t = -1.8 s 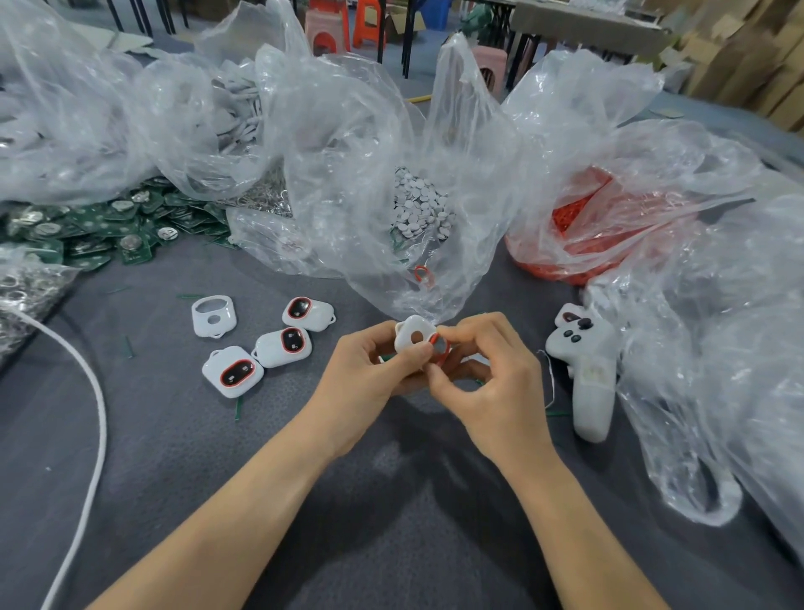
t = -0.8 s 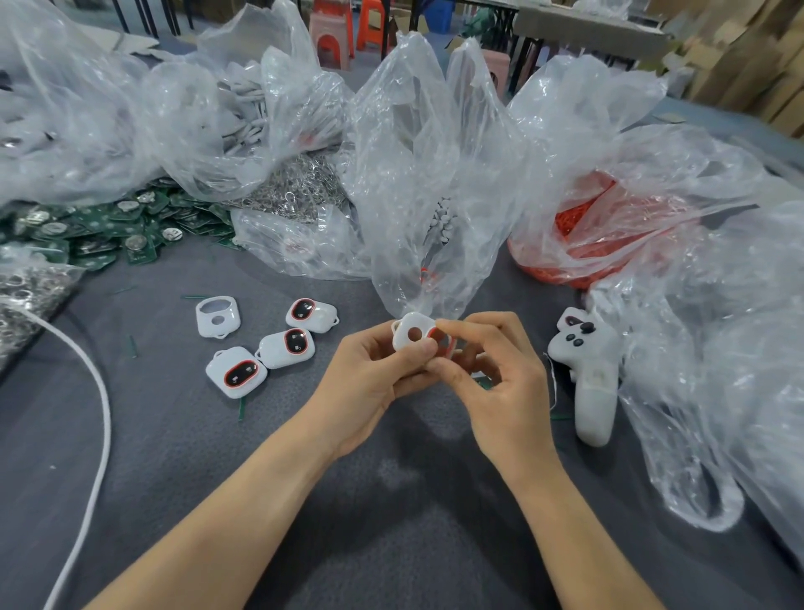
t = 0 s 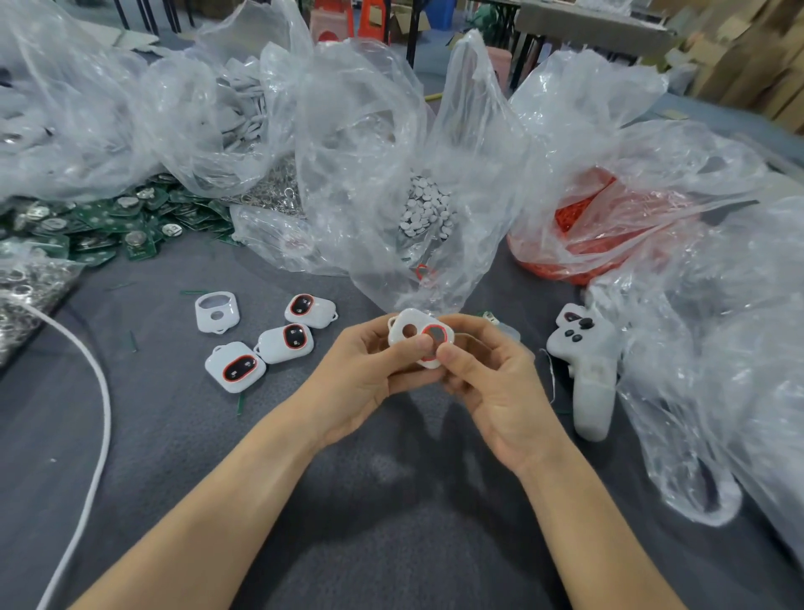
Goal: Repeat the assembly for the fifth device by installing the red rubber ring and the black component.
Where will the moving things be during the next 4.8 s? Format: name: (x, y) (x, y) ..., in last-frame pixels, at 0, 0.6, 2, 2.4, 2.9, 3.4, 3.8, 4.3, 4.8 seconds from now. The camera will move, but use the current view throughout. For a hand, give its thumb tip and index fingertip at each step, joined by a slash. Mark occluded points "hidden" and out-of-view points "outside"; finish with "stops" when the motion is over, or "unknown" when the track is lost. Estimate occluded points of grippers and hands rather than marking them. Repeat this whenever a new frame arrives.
white plastic device shell: (421, 337) (426, 347) (425, 345) (428, 341) (427, 345) (432, 337) (433, 347) stops
red rubber ring: (432, 341) (438, 351) (439, 353) (443, 348) (441, 351) (446, 346) (448, 352) (451, 346) (453, 353)
left hand: (428, 341)/(447, 330) (437, 352)/(459, 346) (440, 367)/(451, 351) (440, 367)/(448, 350) (443, 369)/(453, 352) (448, 362)/(454, 344) (451, 372)/(449, 349) (451, 361)/(456, 353) (454, 375)/(446, 334)
right hand: (438, 354)/(434, 325) (450, 334)/(432, 345) (449, 342)/(436, 350) (454, 338)/(440, 346) (447, 334)/(439, 343) (458, 335)/(444, 338) (450, 344)/(450, 345) (454, 342)/(447, 336) (455, 340)/(448, 338)

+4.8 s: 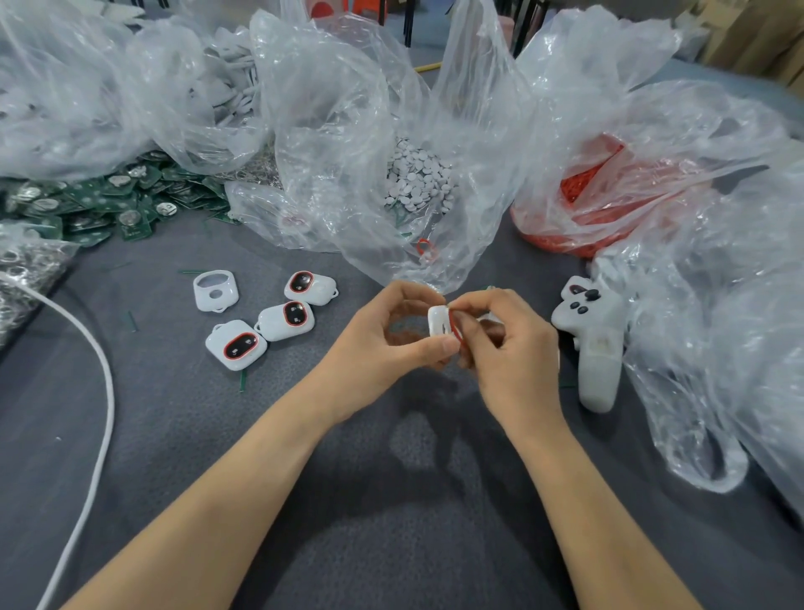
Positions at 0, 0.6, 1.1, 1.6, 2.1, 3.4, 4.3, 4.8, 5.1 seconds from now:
white plastic device shell: (440, 323) (438, 333) (435, 335) (436, 336) (435, 336) (429, 342) (432, 334) stops
red rubber ring: (455, 327) (458, 305) (443, 321) (442, 318) (441, 318) stops
left hand: (455, 348)/(447, 307) (424, 324)/(435, 279) (423, 324)/(436, 293) (428, 323)/(441, 298) (432, 322)/(441, 298) (419, 313)/(435, 302) (432, 320)/(441, 297) (427, 320)/(440, 296) (426, 322)/(439, 301)
right hand: (456, 313)/(449, 311) (457, 317)/(461, 287) (450, 330)/(445, 310) (450, 329)/(442, 305) (444, 327)/(439, 304) (445, 333)/(439, 313) (451, 319)/(455, 290) (456, 320)/(445, 318) (454, 317)/(443, 316)

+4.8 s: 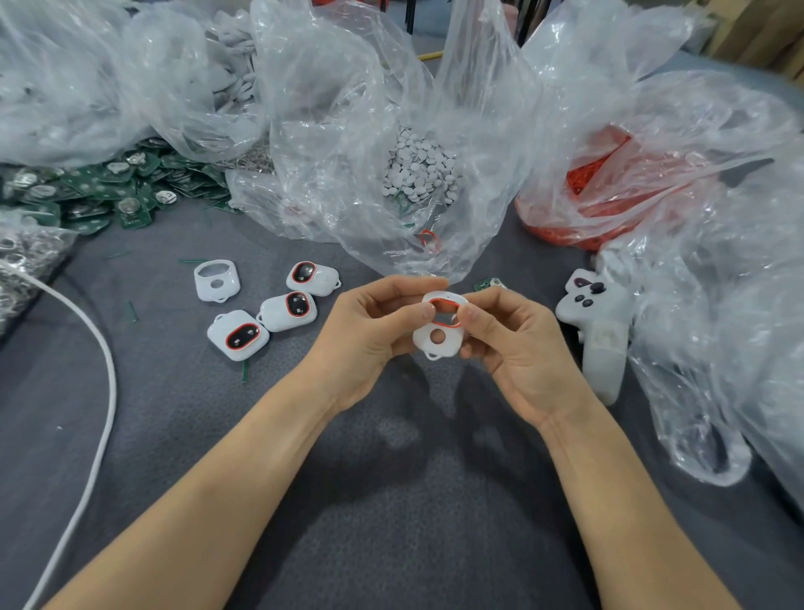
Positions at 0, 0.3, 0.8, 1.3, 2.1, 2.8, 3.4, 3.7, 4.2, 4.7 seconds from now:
white plastic device shell: (440, 326) (439, 328) (442, 326) (440, 325) (437, 324) (445, 332) (472, 365) (481, 378) (474, 379) (470, 381)
red rubber ring: (443, 311) (443, 314) (443, 312) (440, 313) (439, 312) hidden hidden (470, 376) (461, 375) (459, 378)
black oval lens piece: hidden hidden hidden hidden hidden hidden hidden hidden outside (462, 332)
left hand: (433, 311)/(446, 287) (431, 313)/(445, 292) (447, 316)/(453, 289) (437, 317)/(447, 305) (434, 312)/(447, 302) (439, 301)/(445, 313) (432, 360)/(478, 380) (437, 364)/(472, 388) (477, 396)/(489, 367) (450, 344)/(465, 328)
right hand: (462, 311)/(450, 309) (460, 308)/(449, 308) (460, 305)/(449, 302) (448, 306)/(447, 306) (438, 318)/(441, 308) (451, 308)/(450, 316) outside (776, 362)/(795, 349) outside (470, 342)/(469, 325)

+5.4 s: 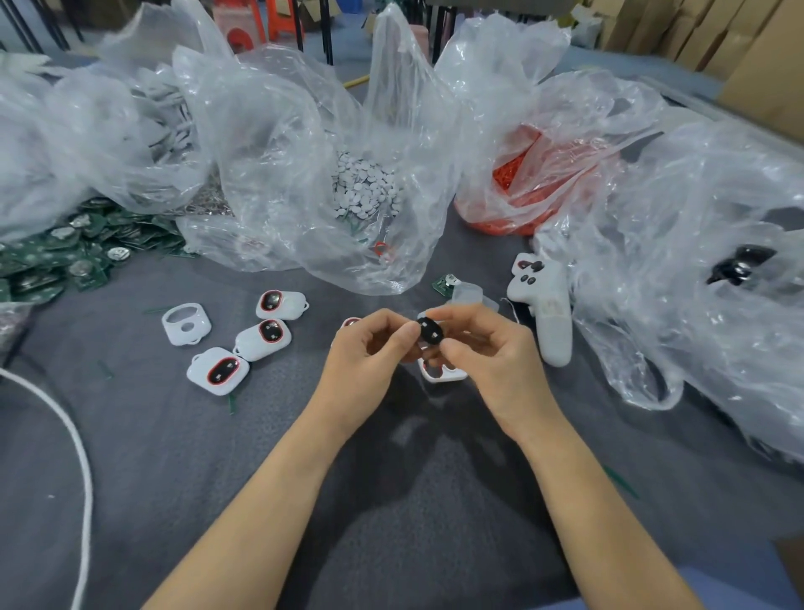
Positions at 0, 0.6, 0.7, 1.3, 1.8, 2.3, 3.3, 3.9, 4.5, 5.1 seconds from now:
white plastic device shell: (442, 367) (442, 363) (442, 366) (447, 352) (444, 356) (438, 361) (430, 354) (380, 320) (373, 306) (376, 315)
black oval lens piece: (430, 331) (440, 354) (436, 361) (440, 345) (440, 346) (435, 348) (427, 344) (369, 321) (362, 308) (366, 319)
left hand: (416, 324)/(427, 341) (442, 385)/(431, 306) (440, 385)/(426, 297) (428, 362)/(438, 315) (424, 347)/(438, 340) (423, 346)/(433, 345) (418, 348)/(431, 343) (367, 317)/(376, 316) (363, 310)/(374, 303) (362, 315)/(384, 292)
right hand: (440, 344)/(424, 317) (445, 344)/(440, 341) (440, 349)/(437, 348) (441, 342)/(451, 325) (443, 346)/(441, 327) (435, 346)/(433, 342) (435, 344)/(433, 338) (386, 200)/(368, 197) (362, 192)/(357, 196) (408, 297)/(403, 286)

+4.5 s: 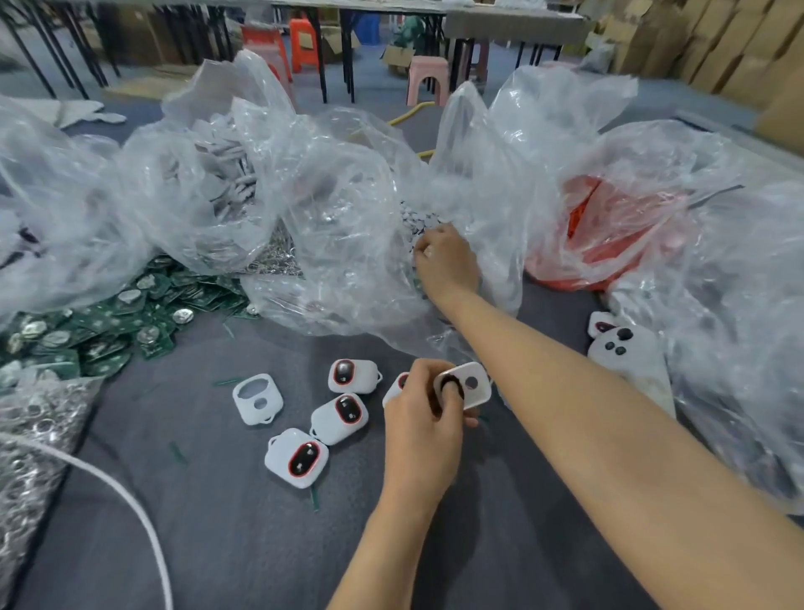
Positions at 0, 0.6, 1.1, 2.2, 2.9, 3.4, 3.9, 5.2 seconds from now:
white plastic device shell: (462, 386) (466, 398) (473, 392) (486, 407) (488, 429) (484, 438) stops
black oval lens piece: (451, 389) (456, 401) hidden (474, 409) (475, 425) (472, 441) stops
small white round button: hidden (513, 379) (503, 396) (495, 406) (496, 427) (496, 435) stops
translucent white silicone pad: hidden hidden hidden hidden hidden hidden (532, 364) (509, 395)
left hand: (445, 385)/(462, 382) (446, 392)/(472, 369) (475, 393)/(487, 395) (466, 405)/(495, 387) (479, 428)/(498, 401) (503, 455)/(488, 408) (469, 401)/(476, 365) (456, 394)/(455, 351)
right hand: (425, 247)/(419, 250) (513, 386)/(503, 372) (494, 391)/(495, 381) (486, 402)/(495, 402) (487, 425)/(494, 403) (501, 399)/(510, 398) (533, 358)/(527, 360) (505, 394)/(499, 380)

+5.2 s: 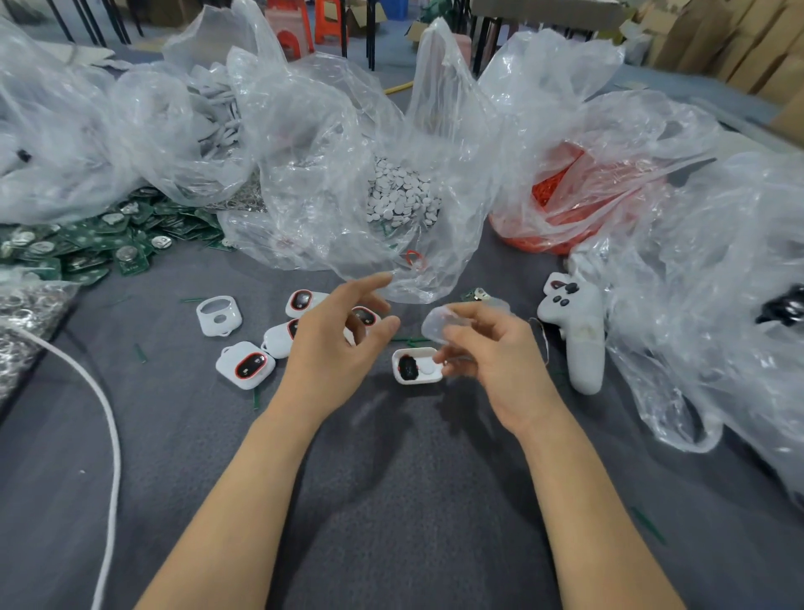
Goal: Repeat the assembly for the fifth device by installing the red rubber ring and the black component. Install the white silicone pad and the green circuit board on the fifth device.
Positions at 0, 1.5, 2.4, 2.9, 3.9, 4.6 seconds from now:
white plastic device shell: (418, 366) (415, 363) (416, 361) (393, 364) (397, 372) (397, 372)
translucent white silicone pad: (443, 325) (414, 363) (415, 360) (393, 362) (396, 372) (396, 372)
green circuit board: hidden hidden hidden hidden (404, 334) (402, 351)
left hand: (394, 319)/(395, 278) (428, 385)/(408, 356) (426, 382)/(393, 345) (165, 264)/(165, 227) (393, 326)/(400, 284) (375, 345)/(401, 333)
right hand: (442, 326)/(436, 311) (421, 355)/(428, 346) (425, 333)/(433, 340) (382, 353)/(395, 354) (414, 329)/(415, 321) (407, 344)/(408, 310)

